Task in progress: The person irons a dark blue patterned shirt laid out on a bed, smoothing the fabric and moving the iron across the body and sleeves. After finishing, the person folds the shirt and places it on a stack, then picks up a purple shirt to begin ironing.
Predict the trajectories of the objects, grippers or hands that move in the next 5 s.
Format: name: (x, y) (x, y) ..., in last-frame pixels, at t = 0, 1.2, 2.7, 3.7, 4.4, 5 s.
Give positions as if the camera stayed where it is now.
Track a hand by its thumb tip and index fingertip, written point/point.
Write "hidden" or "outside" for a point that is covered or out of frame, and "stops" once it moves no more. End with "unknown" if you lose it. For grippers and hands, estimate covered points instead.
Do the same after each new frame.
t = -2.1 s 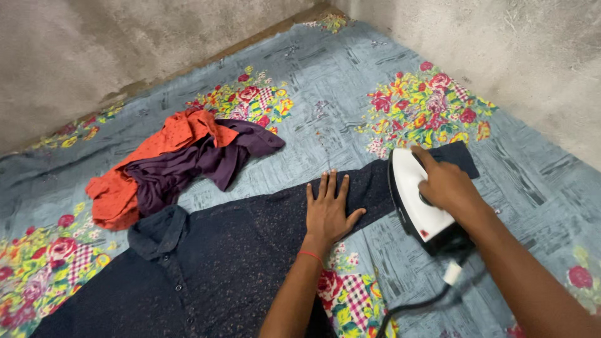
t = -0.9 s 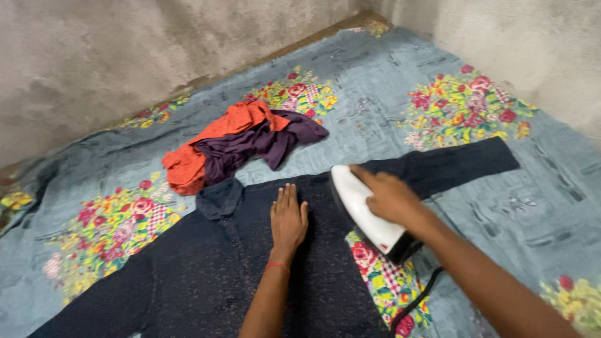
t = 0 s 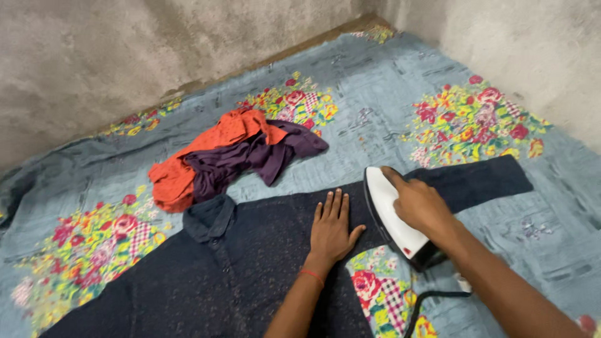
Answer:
white and black clothes iron: (401, 218) (471, 209) (281, 261) (331, 228) (306, 278) (299, 300)
left hand: (362, 226)/(342, 194) (417, 214)/(411, 181) (244, 245)/(237, 221) (266, 237)/(251, 215) (254, 288)/(239, 263) (273, 304)/(258, 272)
right hand: (401, 200)/(386, 166) (476, 196)/(469, 156) (277, 241)/(253, 215) (334, 211)/(313, 181) (305, 266)/(280, 231) (296, 284)/(268, 251)

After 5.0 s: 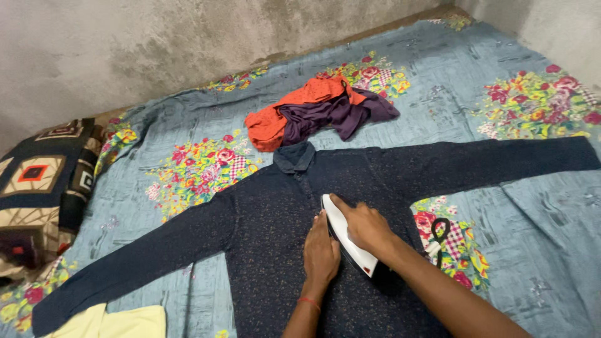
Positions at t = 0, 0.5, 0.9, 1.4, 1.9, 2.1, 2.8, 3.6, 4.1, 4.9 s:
white and black clothes iron: (355, 237) (384, 227) (413, 241) (418, 266) (407, 265) (404, 254) (359, 264) (437, 280) (406, 308) outside
left hand: (330, 239)/(320, 212) (344, 235)/(326, 213) (346, 240)/(330, 218) (357, 271)/(342, 241) (361, 270)/(343, 240) (361, 269)/(344, 239) (338, 267)/(322, 242) (370, 278)/(352, 248) (346, 282)/(340, 255) (371, 325)/(358, 289)
right hand: (354, 224)/(333, 194) (390, 213)/(371, 183) (419, 225)/(396, 192) (423, 254)/(398, 217) (410, 252)/(384, 217) (402, 242)/(380, 206) (359, 255)/(343, 217) (438, 268)/(421, 226) (411, 303)/(389, 256) (424, 329)/(402, 277)

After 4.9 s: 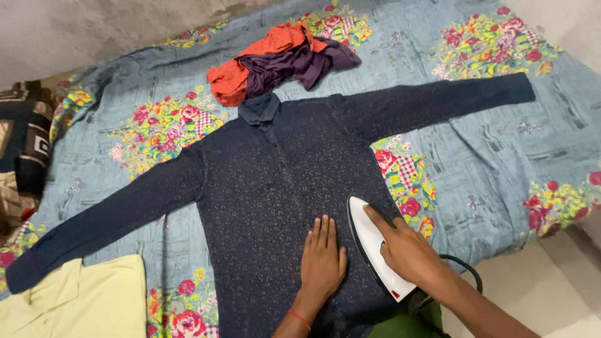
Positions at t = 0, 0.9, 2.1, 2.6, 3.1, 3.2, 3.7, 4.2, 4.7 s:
white and black clothes iron: (384, 251) (424, 226) (274, 116) (289, 118) (349, 128) (378, 129) (457, 76) (431, 127) (428, 126)
left hand: (341, 248)/(329, 219) (365, 257)/(344, 224) (255, 136)/(243, 117) (261, 133)/(250, 119) (264, 130)/(249, 114) (275, 132)/(264, 118) (504, 261)/(489, 251) (443, 164)/(436, 135) (445, 169)/(430, 136)
right hand: (386, 243)/(367, 202) (429, 223)/(421, 181) (271, 106)/(249, 86) (291, 107)/(273, 85) (350, 118)/(347, 93) (379, 118)/(384, 105) (474, 91)/(483, 69) (442, 149)/(440, 136) (446, 150)/(465, 118)

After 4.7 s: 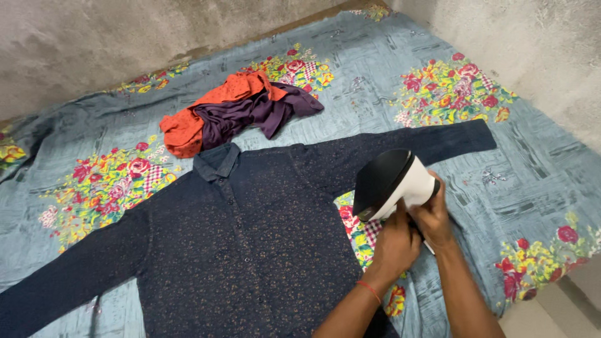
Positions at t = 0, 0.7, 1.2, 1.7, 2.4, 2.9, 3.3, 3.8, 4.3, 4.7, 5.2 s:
dark blue patterned shirt: (241, 244) (241, 244) (253, 238) (245, 227) outside hidden hidden outside outside outside outside
left hand: (415, 231)/(396, 195) (214, 215)/(212, 207) (153, 210)/(131, 213) (109, 180)/(105, 184) outside unknown
right hand: (414, 209)/(429, 174) (286, 192)/(289, 183) (289, 165)/(301, 151) (296, 130)/(308, 119) (121, 142)/(131, 117) unknown

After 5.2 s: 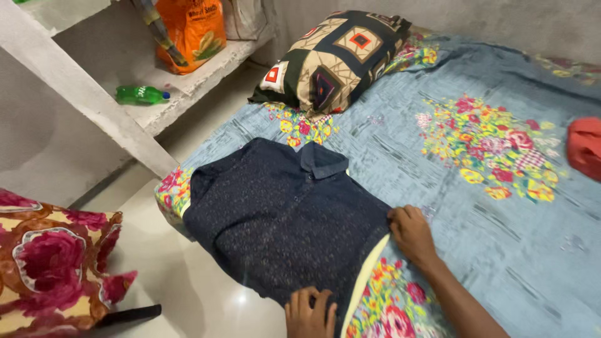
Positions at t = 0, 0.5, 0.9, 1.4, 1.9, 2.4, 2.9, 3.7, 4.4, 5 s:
dark blue patterned shirt: (286, 221) (276, 226) (317, 191) stops
left hand: (335, 304)/(330, 286) (339, 309)/(338, 299) (382, 272)/(373, 243) (581, 251)/(582, 221) outside outside outside (541, 317)/(510, 284) (447, 199)/(442, 198) (489, 225)/(481, 230)
right hand: (391, 222)/(388, 213) (351, 276)/(343, 254) (386, 270)/(374, 244) (591, 262)/(595, 229) outside outside outside outside outside outside

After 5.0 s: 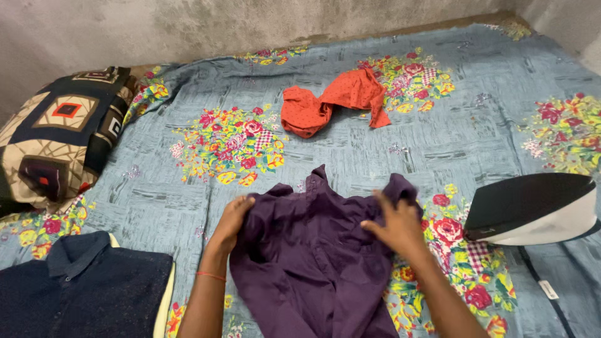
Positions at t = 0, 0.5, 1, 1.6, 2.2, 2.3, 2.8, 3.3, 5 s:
purple shirt: (317, 258) (304, 231) (298, 254) (339, 230) (332, 223) (327, 228) (308, 231) (324, 223) (361, 207)
left hand: (253, 201)/(256, 207) (280, 194)/(277, 159) (259, 226)/(229, 220) (240, 186)/(219, 177) (415, 241)/(414, 218) (389, 206)/(389, 191) (343, 159)/(349, 162) (346, 182)/(342, 193) (297, 205)/(276, 194)
right hand: (368, 222)/(380, 194) (326, 225)/(318, 219) (336, 256)/(350, 239) (415, 165)/(417, 164) (394, 170)/(390, 161) (397, 182)/(392, 170) (429, 255)/(411, 254) (591, 97)/(600, 58) unknown

